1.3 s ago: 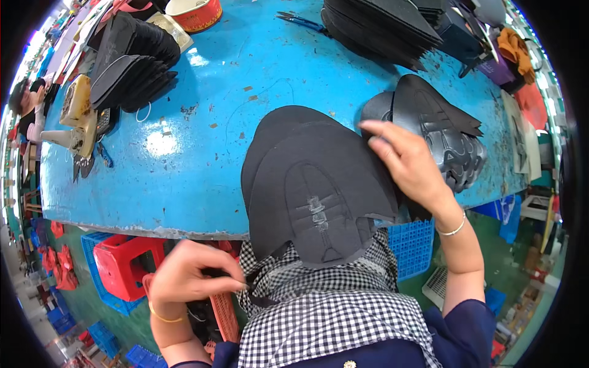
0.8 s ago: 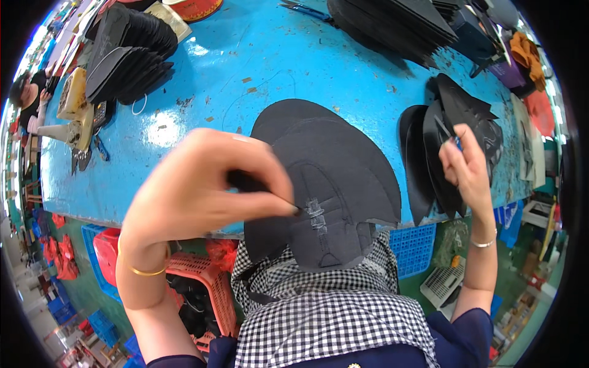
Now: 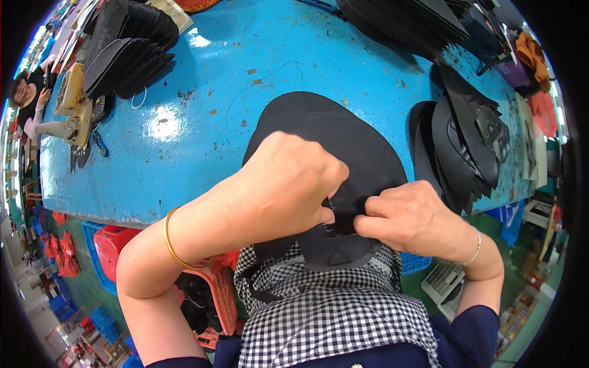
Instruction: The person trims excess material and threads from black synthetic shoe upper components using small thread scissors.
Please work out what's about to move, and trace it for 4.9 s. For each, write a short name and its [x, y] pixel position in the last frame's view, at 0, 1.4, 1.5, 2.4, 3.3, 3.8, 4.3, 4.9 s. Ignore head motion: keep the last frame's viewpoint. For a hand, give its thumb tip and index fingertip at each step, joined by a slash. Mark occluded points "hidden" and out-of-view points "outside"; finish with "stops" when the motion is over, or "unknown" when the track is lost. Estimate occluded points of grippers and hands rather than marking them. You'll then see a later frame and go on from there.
blue thread scissors: [354, 225] [335, 231] [308, 236] [485, 174] [363, 217] [363, 199] [367, 172] [309, 219]
black fabric tape strip: [328, 210] [303, 165] [302, 160] [336, 192] [337, 191] [325, 169] [319, 168] [243, 186]
left hand: [321, 211]/[316, 191] [302, 183]/[302, 172] [306, 181]/[304, 169] [333, 214]/[332, 205] [326, 200]/[329, 186] [322, 175]/[318, 166] [319, 176]/[316, 170] [296, 98]/[298, 100]
right hand: [369, 224]/[374, 220] [346, 234]/[346, 215] [334, 229]/[323, 204] [481, 175]/[478, 160] [373, 216]/[381, 211] [378, 199]/[375, 197] [368, 186]/[383, 166] [329, 223]/[328, 200]

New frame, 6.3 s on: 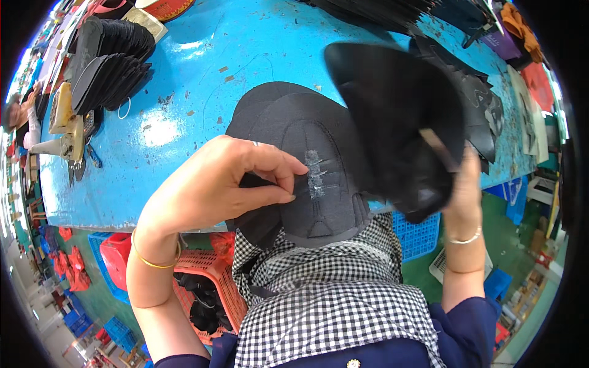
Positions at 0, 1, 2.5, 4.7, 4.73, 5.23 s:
blue thread scissors: hidden [367, 202] [360, 151] [342, 174] [337, 170] [346, 157]
black fabric tape strip: [258, 180] [329, 192] [311, 126] [310, 153] [310, 153] [305, 143]
black shoe upper: [403, 124] [386, 101] stops
left hand: [280, 195]/[281, 187] [320, 184]/[320, 175] [318, 138]/[316, 133] [304, 163]/[305, 154] [304, 163]/[305, 154] [304, 155]/[303, 146]
right hand: [443, 124]/[425, 124] [377, 200]/[376, 192] [352, 164]/[368, 146] [359, 178]/[354, 172] [356, 177]/[353, 169] [345, 167]/[361, 150]

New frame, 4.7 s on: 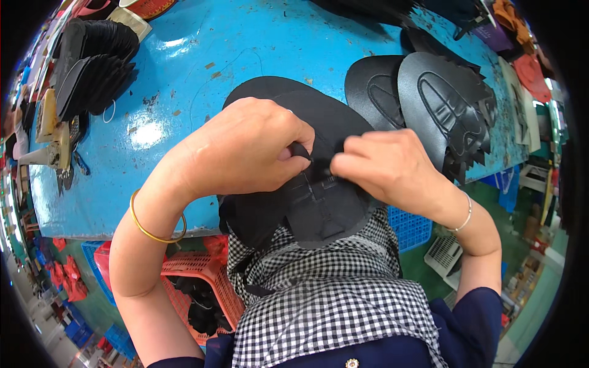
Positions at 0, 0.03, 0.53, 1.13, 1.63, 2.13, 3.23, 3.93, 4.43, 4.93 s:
blue thread scissors: [333, 169] [328, 166] [337, 152] [291, 202] [423, 119] [515, 161] [334, 167] [360, 145] [338, 176] [333, 173]
black fabric tape strip: [299, 150] [300, 150] [294, 140] [167, 160] [160, 173] [249, 135] [299, 151] [288, 136] hidden hidden
black shoe upper: [313, 173] [313, 173] [313, 173] [313, 173] [360, 87] [400, 90] stops
left hand: [294, 161]/[294, 151] [294, 161]/[294, 151] [294, 152]/[292, 143] [186, 62]/[204, 54] [158, 74]/[175, 60] [277, 161]/[273, 150] [292, 159]/[294, 148] [289, 151]/[287, 143] [298, 233]/[331, 197] [298, 237]/[335, 210]
right hand: [351, 172]/[346, 167] [348, 172]/[345, 163] [337, 163]/[353, 144] [313, 195]/[314, 182] [403, 124]/[402, 117] [516, 160]/[507, 144] [353, 169]/[354, 162] [351, 155]/[363, 140] [329, 183]/[328, 170] [332, 185]/[329, 167]

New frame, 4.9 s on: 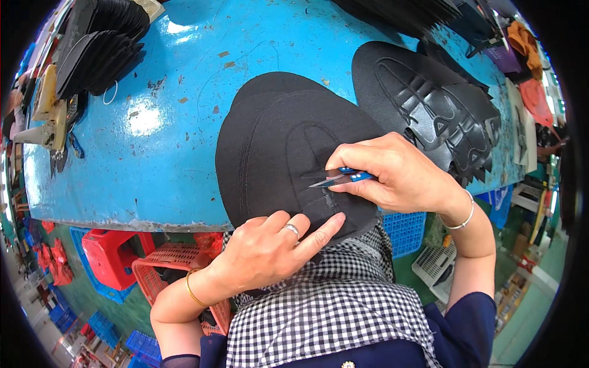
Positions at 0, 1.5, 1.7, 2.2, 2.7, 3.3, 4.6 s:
blue thread scissors: [342, 178] [351, 144] [354, 153] [353, 159] [346, 164] [355, 129] [361, 178]
left hand: [300, 240]/[340, 215] [300, 214]/[317, 196] [304, 216]/[317, 203] [301, 224]/[329, 199] [298, 227]/[328, 201] [293, 203]/[311, 186] [293, 229]/[332, 197]
right hand: [340, 190]/[339, 172] [338, 152]/[340, 140] [344, 157]/[343, 144] [341, 172]/[342, 156] [330, 177]/[335, 163] [336, 138]/[344, 132] [346, 192]/[343, 169]

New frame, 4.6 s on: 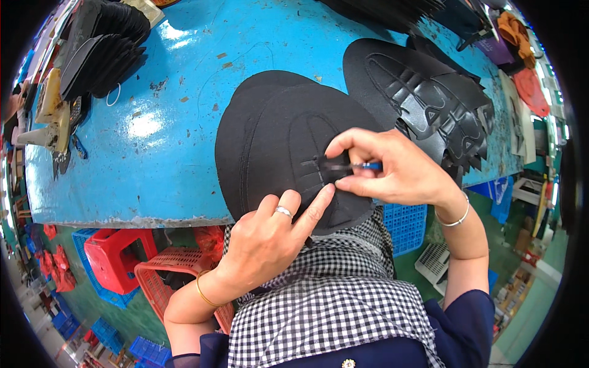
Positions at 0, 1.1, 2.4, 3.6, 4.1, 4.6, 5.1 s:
blue thread scissors: [357, 167] [346, 159] [340, 145] [511, 111] [427, 120] [385, 130] [377, 127]
black fabric tape strip: hidden hidden hidden [129, 230] [137, 213] [150, 145] [316, 164]
black shoe upper: [403, 96] [403, 96] [403, 96] [403, 96] [406, 74] stops
black shoe upper: [308, 160] [308, 160] [308, 160] [308, 160] [464, 97] [456, 90] [456, 90]
pile of glossy black shoe uppers: [466, 103] [466, 103] [466, 103] [466, 103] [497, 105] [486, 87] [486, 87]
left hand: [293, 221]/[330, 187] [296, 220]/[326, 187] [300, 228]/[317, 221] [116, 230]/[116, 216] [87, 172]/[90, 162] [169, 97]/[169, 82] [317, 176]/[313, 170]
right hand: [343, 181]/[340, 160] [333, 173]/[333, 164] [329, 149]/[334, 137] [497, 104]/[488, 91] [436, 114]/[424, 98] [366, 139]/[374, 127] [360, 134]/[370, 126]

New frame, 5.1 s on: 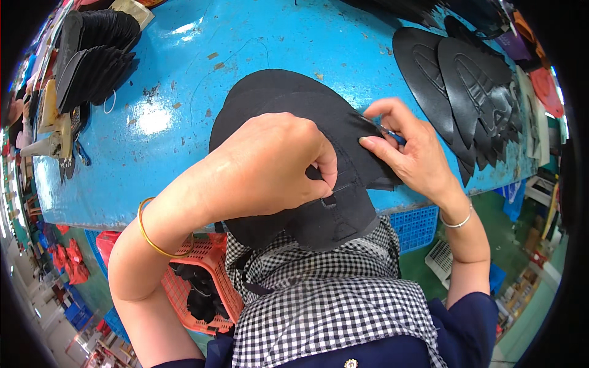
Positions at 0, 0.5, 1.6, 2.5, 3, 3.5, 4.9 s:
blue thread scissors: [385, 131] [354, 197] [345, 154] [493, 113] [422, 158] [353, 197] [283, 211]
black fabric tape strip: [315, 173] [321, 177] [307, 146] [239, 161] [313, 179] [299, 161] [190, 177]
black shoe upper: [339, 170] [339, 170] [339, 170] [432, 97] [427, 106] stops
left hand: [315, 186]/[312, 180] [317, 180]/[314, 169] [301, 154]/[302, 145] [288, 174]/[279, 166] [309, 185]/[308, 177] [300, 172]/[296, 158] [234, 82]/[242, 72]
right hand: [365, 138]/[377, 128] [369, 192]/[373, 184] [340, 167]/[356, 147] [472, 116]/[463, 102] [411, 157]/[410, 147] [364, 187]/[366, 181] [316, 205]/[312, 184]

